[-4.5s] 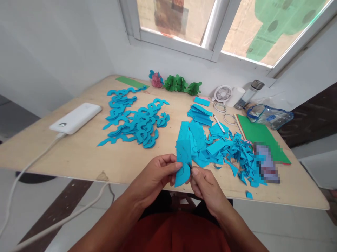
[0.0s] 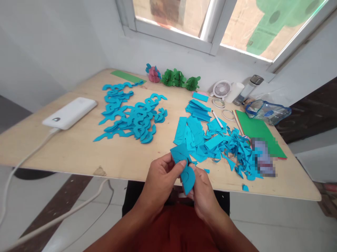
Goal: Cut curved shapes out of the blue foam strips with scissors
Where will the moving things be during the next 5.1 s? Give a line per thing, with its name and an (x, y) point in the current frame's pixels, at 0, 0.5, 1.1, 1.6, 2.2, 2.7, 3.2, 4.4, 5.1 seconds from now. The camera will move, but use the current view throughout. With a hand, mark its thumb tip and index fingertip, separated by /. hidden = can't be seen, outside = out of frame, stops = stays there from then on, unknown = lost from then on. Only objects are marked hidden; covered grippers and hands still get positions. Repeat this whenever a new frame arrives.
blue foam strip with curved outline: (184, 166) (184, 168) (184, 170) (182, 173) (182, 174) (182, 174) (181, 174) (179, 180) (179, 180)
left hand: (190, 162)/(191, 166) (190, 161)/(192, 159) (188, 162)/(189, 161) (187, 163)/(186, 167) (187, 163)/(183, 169) (188, 163)/(183, 169) (185, 161)/(178, 170) (186, 163)/(180, 170) (187, 161)/(180, 169)

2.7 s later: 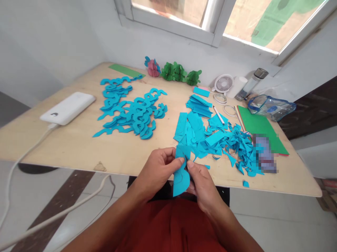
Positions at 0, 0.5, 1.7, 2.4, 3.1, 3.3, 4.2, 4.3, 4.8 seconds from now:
blue foam strip with curved outline: (182, 170) (181, 171) (179, 176) (179, 177) (179, 177) (177, 177) (172, 183) (171, 183) (166, 184)
left hand: (188, 159)/(183, 165) (185, 158)/(178, 167) (186, 159)/(180, 166) (187, 158)/(180, 166) (187, 160)/(180, 167) (185, 158)/(180, 164) (187, 161)/(180, 167) (187, 161)/(180, 167) (185, 165)/(180, 171)
right hand: (188, 160)/(190, 178) (187, 161)/(190, 179) (187, 160)/(189, 180) (188, 160)/(189, 179) (187, 160)/(189, 179) (187, 161)/(188, 181) (185, 161)/(187, 182) (185, 160)/(187, 182) (185, 162)/(181, 182)

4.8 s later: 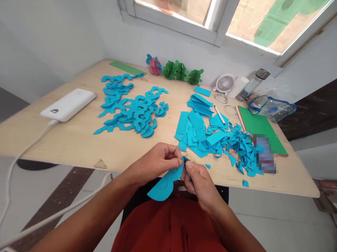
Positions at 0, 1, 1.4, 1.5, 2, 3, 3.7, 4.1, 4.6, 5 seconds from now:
blue foam strip with curved outline: (168, 182) (179, 154) (178, 152) (176, 150) (172, 145) (175, 148) stops
small dark scissors: (186, 170) (195, 162) (199, 154) (200, 153) (188, 168) stops
left hand: (188, 163)/(182, 169) (177, 143)/(175, 148) (184, 154)/(182, 158) (184, 152)/(182, 154) (181, 146)/(180, 151) (185, 149)/(182, 158) (185, 149)/(179, 159) (185, 150)/(182, 157) stops
right hand: (187, 161)/(183, 181) (185, 161)/(187, 165) (189, 153)/(191, 157) (194, 150)/(191, 155) (192, 158)/(180, 169) (190, 156)/(182, 172) (190, 156)/(182, 171) (190, 156)/(183, 172) stops

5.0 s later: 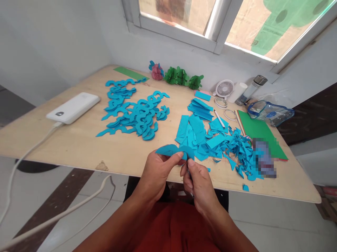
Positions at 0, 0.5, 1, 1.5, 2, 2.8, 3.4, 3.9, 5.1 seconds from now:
left hand: (186, 153)/(182, 157) (187, 154)/(183, 158) (185, 151)/(181, 156) (187, 156)/(180, 164) (185, 157)/(181, 164) (183, 157)/(179, 164) (186, 158)/(180, 162) (186, 158)/(180, 162) (183, 160)/(176, 165)

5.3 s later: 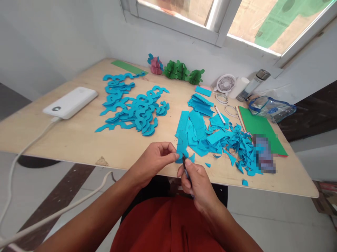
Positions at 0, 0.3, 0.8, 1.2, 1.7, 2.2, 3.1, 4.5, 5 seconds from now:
blue foam strip with curved outline: (182, 146) (183, 146) (183, 147) (184, 146) (184, 149) (187, 158) (190, 181) (193, 172) (188, 163)
small dark scissors: (185, 169) (184, 169) (184, 169) (183, 169) (183, 171) (184, 182) (185, 200) (186, 187) (182, 177)
left hand: (183, 156)/(176, 160) (181, 155)/(176, 160) (181, 155)/(177, 161) (182, 155)/(175, 162) (181, 157)/(177, 164) (182, 166)/(178, 173) (184, 185)/(178, 192) (187, 175)/(183, 182) (182, 166)/(178, 172)
right hand: (186, 158)/(179, 176) (185, 159)/(178, 178) (185, 159)/(177, 177) (184, 158)/(177, 176) (184, 162)/(177, 180) (185, 171)/(176, 192) (186, 186)/(176, 207) (188, 176)/(177, 193) (184, 167)/(174, 184)

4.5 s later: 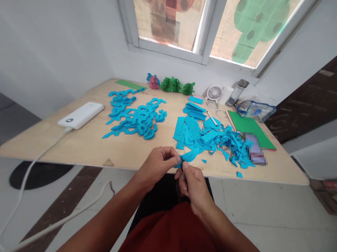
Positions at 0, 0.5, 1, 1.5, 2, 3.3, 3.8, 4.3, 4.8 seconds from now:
blue foam strip with curved outline: (187, 157) (183, 151) (179, 144) (180, 142) (182, 142) (182, 154) (187, 148) (190, 125) (188, 110)
small dark scissors: (183, 172) (179, 164) (178, 158) (182, 157) (196, 145) (203, 158) (205, 160) (193, 137) (191, 115)
left hand: (182, 159)/(179, 165) (178, 153)/(176, 159) (177, 149)/(174, 154) (178, 150)/(175, 148) (178, 148)/(177, 145) (177, 155)/(174, 156) (182, 154)/(175, 156) (189, 127)/(183, 127) (188, 108)/(184, 109)
right hand: (184, 161)/(176, 178) (180, 155)/(173, 172) (180, 151)/(173, 165) (184, 148)/(177, 160) (186, 144)/(188, 148) (192, 158)/(195, 162) (206, 161)/(195, 163) (195, 131)/(190, 144) (191, 110)/(189, 122)

